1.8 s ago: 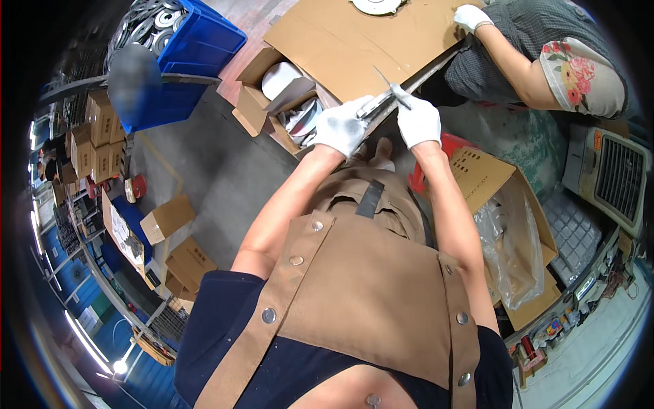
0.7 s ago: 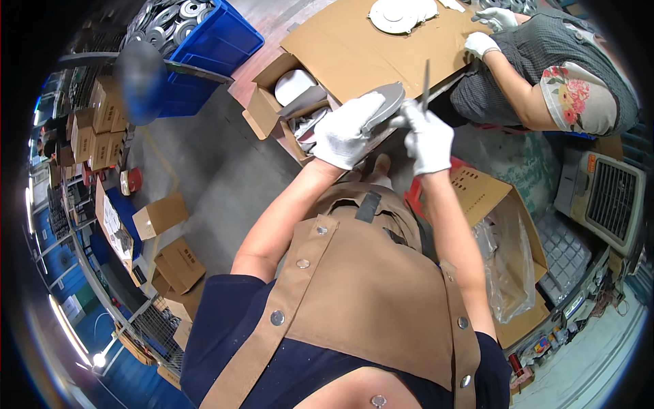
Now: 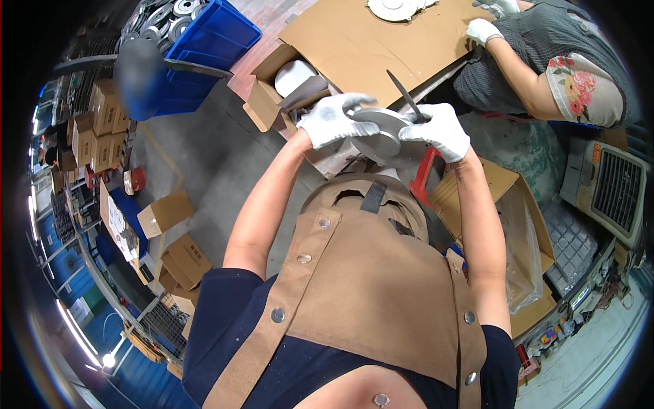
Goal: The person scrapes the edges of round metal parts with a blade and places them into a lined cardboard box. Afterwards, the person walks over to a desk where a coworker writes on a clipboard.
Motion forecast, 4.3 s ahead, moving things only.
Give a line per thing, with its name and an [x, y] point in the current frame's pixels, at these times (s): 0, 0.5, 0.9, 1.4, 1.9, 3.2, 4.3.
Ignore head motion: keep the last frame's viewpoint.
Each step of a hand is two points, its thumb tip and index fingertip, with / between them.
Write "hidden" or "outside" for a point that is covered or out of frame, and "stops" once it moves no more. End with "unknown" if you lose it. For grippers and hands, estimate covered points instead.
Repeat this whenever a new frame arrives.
round gray metal cover: [380, 132] [371, 121] [370, 113] [365, 119] [368, 124] [360, 123] [365, 124]
thin metal scraping blade: [407, 97] [415, 100] [385, 115] [388, 102] [444, 90] [415, 96] [385, 105]
left hand: [373, 127]/[361, 93] [370, 126]/[368, 119] [367, 121]/[364, 115] [360, 131]/[357, 113] [355, 121]/[347, 116] [320, 106]/[348, 94] [375, 119]/[367, 117]
right hand: [403, 133]/[402, 122] [431, 123]/[424, 103] [403, 137]/[389, 113] [406, 114]/[395, 103] [436, 113]/[436, 103] [397, 132]/[399, 118] [409, 127]/[397, 105]

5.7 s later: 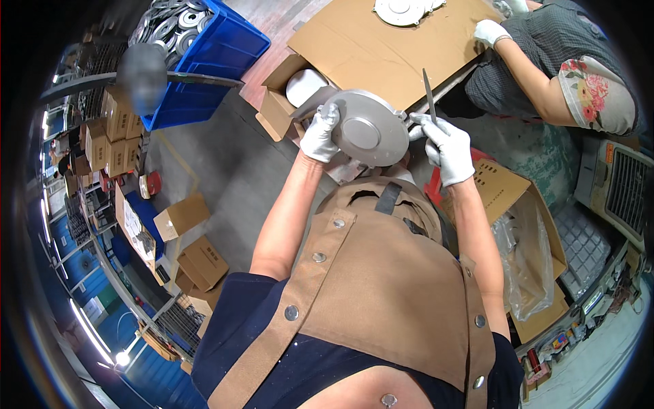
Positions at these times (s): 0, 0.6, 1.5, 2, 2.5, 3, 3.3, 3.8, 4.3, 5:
round gray metal cover: [364, 129] [371, 124] [353, 110] [367, 110] [376, 113] [376, 109] [369, 96] [374, 124] [448, 167] [512, 249]
thin metal scraping blade: [430, 100] [399, 106] [423, 86] [413, 96] [420, 99] [420, 89] [418, 81] [416, 107] [510, 227] [557, 280]
left hand: [336, 107]/[345, 95] [360, 117]/[356, 112] [319, 90]/[340, 87] [326, 93]/[356, 96] [344, 99]/[354, 100] [345, 98]/[360, 100] [320, 82]/[337, 77] [349, 114]/[356, 110] [437, 144]/[436, 143] [518, 242]/[514, 232]
right hand: [427, 121]/[415, 118] [427, 140]/[412, 113] [415, 108]/[407, 107] [406, 103]/[406, 110] [413, 103]/[416, 112] [412, 98]/[413, 103] [411, 102]/[410, 104] [397, 132]/[404, 132] [500, 243]/[505, 240] [553, 289]/[555, 286]

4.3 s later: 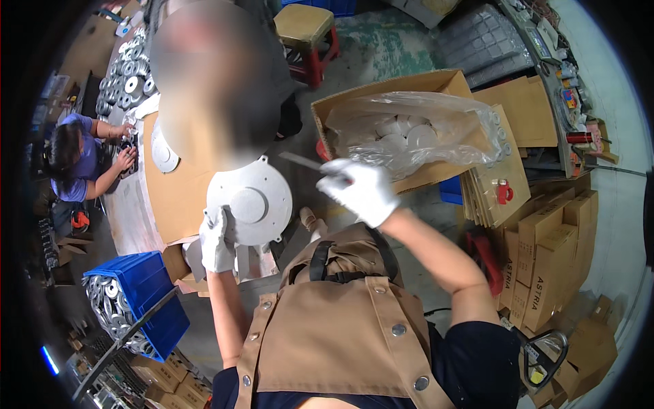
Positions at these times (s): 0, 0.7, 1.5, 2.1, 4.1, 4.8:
round gray metal cover: [249, 203] [417, 134] hidden hidden hidden hidden
thin metal scraping blade: [312, 165] [467, 88] [490, 104] [486, 109] hidden hidden
clear plastic box liner: [411, 133] [411, 130] [424, 122] [417, 121] [331, 183] [331, 183]
left hand: [220, 211]/[223, 209] [409, 124]/[399, 125] [370, 135]/[366, 133] [400, 127]/[394, 124] [245, 269]/[247, 264] [217, 225]/[222, 226]
right hand: [325, 183]/[330, 172] [477, 96]/[477, 92] [486, 104]/[487, 103] [480, 111]/[482, 108] [200, 124]/[199, 125] [176, 149]/[187, 141]

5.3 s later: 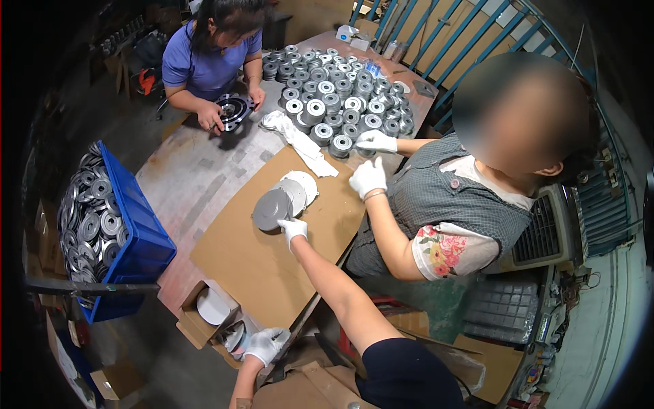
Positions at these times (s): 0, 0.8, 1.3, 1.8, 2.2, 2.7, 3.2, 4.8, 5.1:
round gray metal cover: [272, 210] [246, 321] [208, 316] [232, 331] [239, 337] [238, 346] [239, 350] [232, 362] [255, 378]
thin metal scraping blade: hidden [270, 295] [266, 272] [265, 295] [278, 302] [269, 309] [270, 315] [244, 339] [264, 331]
left hand: [288, 335]/[284, 332] [235, 323]/[256, 311] [197, 322]/[197, 310] [184, 316]/[213, 315] [198, 325]/[216, 317] [218, 344]/[221, 335] [206, 336]/[222, 334] [199, 344]/[223, 324] [232, 371]/[233, 346]
right hand: [281, 219]/[285, 218] [263, 325]/[264, 318] [261, 298]/[259, 292] [266, 313]/[265, 314] [275, 322]/[275, 324] [270, 331]/[269, 330] [271, 337]/[268, 334] [248, 370]/[244, 355] [271, 364]/[265, 353]

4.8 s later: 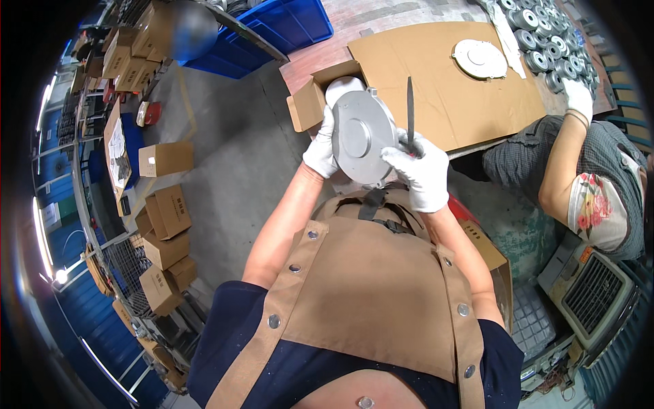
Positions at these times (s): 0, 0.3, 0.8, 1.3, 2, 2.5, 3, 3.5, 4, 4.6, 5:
round gray metal cover: [362, 137] [380, 168] [396, 150] [413, 158] [396, 133] [391, 136] [388, 141] [405, 164] [404, 203] [442, 257] [441, 264]
thin metal scraping blade: [411, 112] [428, 125] [419, 145] [426, 153] [441, 125] [437, 127] [437, 125] [453, 156] [471, 203] [484, 280] [464, 283]
left hand: [326, 104]/[364, 104] [357, 145]/[371, 124] [406, 153]/[398, 148] [416, 157]/[408, 153] [367, 109]/[384, 112] [358, 114]/[375, 118] [353, 119]/[378, 131] [382, 140]/[390, 151] [391, 171]/[405, 189] [432, 226]/[435, 239] [423, 237]/[438, 251]
right hand: [386, 150]/[390, 133] [406, 165]/[404, 152] [443, 172]/[429, 150] [442, 179]/[435, 155] [431, 141]/[429, 150] [429, 135]/[424, 139] [438, 140]/[422, 151] [420, 185]/[423, 183] [456, 206]/[440, 207] [470, 285]/[458, 281] [439, 290]/[456, 283]

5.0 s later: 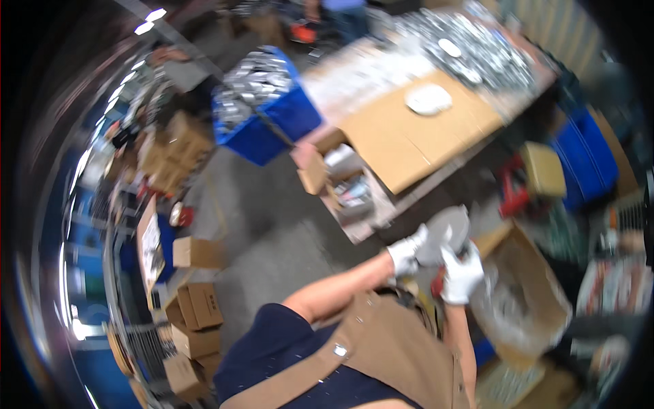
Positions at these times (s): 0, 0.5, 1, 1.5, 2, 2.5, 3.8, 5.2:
round gray metal cover: [443, 235] [417, 254] [418, 239] [402, 245] [405, 224] [414, 204] [418, 199] [502, 266]
thin metal scraping blade: [462, 223] [435, 232] [418, 240] [404, 235] [410, 221] [435, 201] [476, 191] [524, 307]
left hand: [421, 224]/[443, 238] [406, 255]/[414, 240] [413, 249]/[415, 244] [407, 245]/[409, 238] [408, 230]/[405, 226] [413, 210]/[415, 202] [409, 182]/[411, 181] [500, 246]/[498, 243]
right hand: [445, 246]/[461, 238] [440, 258]/[436, 241] [445, 277]/[434, 251] [434, 263]/[419, 241] [433, 247]/[422, 224] [450, 228]/[445, 206] [469, 204]/[480, 199] [518, 313]/[528, 310]

